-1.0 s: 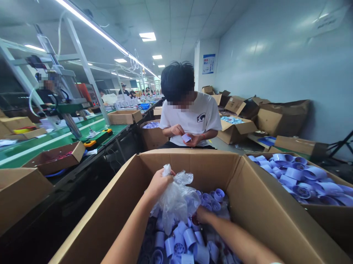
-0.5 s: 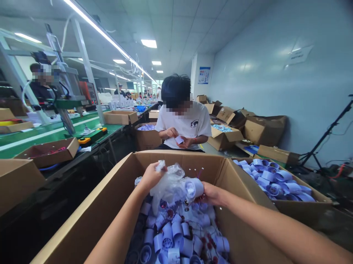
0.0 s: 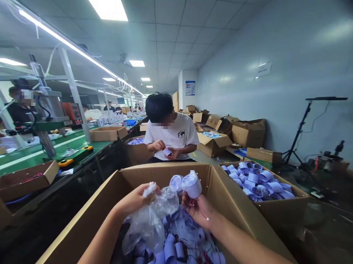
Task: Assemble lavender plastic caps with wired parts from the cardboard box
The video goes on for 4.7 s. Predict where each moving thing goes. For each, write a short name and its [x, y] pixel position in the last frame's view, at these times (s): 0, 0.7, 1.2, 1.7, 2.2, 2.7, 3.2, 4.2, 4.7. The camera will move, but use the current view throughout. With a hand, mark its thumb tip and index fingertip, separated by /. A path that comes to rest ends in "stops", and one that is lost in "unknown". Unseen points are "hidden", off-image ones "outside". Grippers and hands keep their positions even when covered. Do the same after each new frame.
bunch of clear plastic bags: [149, 220] [158, 216] [158, 225] [151, 243] [162, 243] [170, 222] [175, 199] [166, 198] [163, 199]
bagged lavender caps with wires: [186, 185] [184, 195] [181, 206] [176, 221] hidden hidden hidden hidden hidden
left hand: [157, 197]/[160, 194] [169, 195]/[170, 200] [175, 206]/[172, 211] [164, 200]/[159, 206] [172, 209]/[163, 209] [178, 203]/[170, 203] [173, 192]/[178, 191] [166, 186]/[168, 190] [164, 180]/[162, 191]
right hand: [186, 195]/[186, 192] [180, 201]/[182, 201] unknown

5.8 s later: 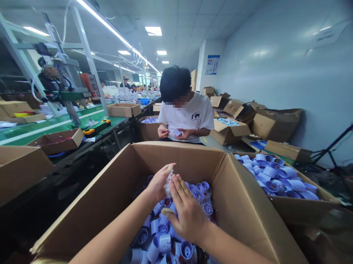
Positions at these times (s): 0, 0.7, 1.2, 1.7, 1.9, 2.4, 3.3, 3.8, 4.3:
bunch of clear plastic bags: [169, 182] [160, 165] [156, 157] [164, 155] [162, 156] [164, 155] [159, 160] [172, 172] [170, 172]
bagged pair of lavender caps: hidden hidden hidden hidden hidden hidden [193, 170] [197, 172] [199, 175]
right hand: [165, 213]/[166, 186] [173, 187]/[171, 186] [171, 199]/[166, 193] [171, 199]/[172, 202] [171, 201]/[171, 202] [173, 201]/[173, 205] [191, 179]/[193, 177] [195, 179]/[197, 177] [195, 179]/[195, 179]

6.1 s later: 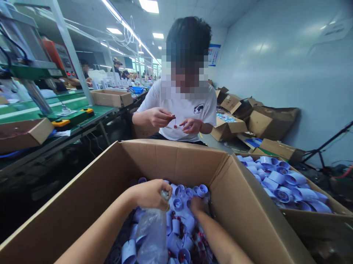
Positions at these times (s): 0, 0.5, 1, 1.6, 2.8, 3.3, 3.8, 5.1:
bunch of clear plastic bags: [154, 231] [157, 210] [166, 200] [174, 213] [181, 239] hidden hidden [174, 214]
bagged pair of lavender caps: hidden [191, 188] [203, 186] [201, 193] hidden hidden hidden hidden
left hand: [165, 210]/[164, 204] [158, 193]/[159, 189] [180, 187]/[178, 163] [184, 191]/[175, 195] [176, 263]/outside unknown
right hand: [186, 204]/[186, 204] [186, 187]/[187, 191] unknown

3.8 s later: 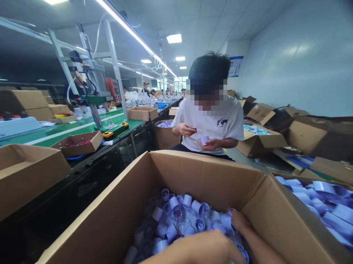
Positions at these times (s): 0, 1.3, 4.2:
bunch of clear plastic bags: hidden [205, 229] outside

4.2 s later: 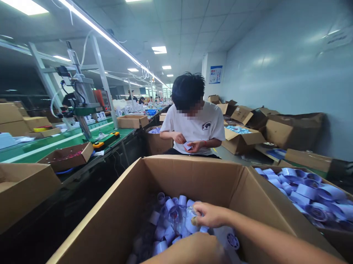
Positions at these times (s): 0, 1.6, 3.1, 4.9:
bunch of clear plastic bags: [221, 253] [182, 246] [194, 239] [179, 249]
left hand: outside [188, 220]/[193, 225] [208, 222]/[203, 218] [190, 223]/[190, 217]
right hand: [195, 228]/[200, 219] [199, 191]/[202, 192] [201, 181]/[203, 184] [208, 201]/[206, 201]

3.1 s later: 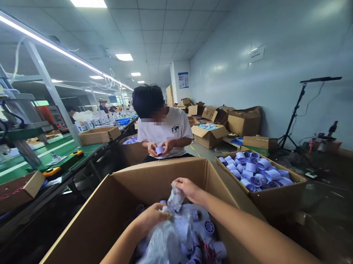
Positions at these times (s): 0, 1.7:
bunch of clear plastic bags: [164, 241] [152, 257]
left hand: [176, 220]/[173, 218] [162, 227]/[162, 221]
right hand: [169, 183]/[173, 186] [179, 200]/[177, 200]

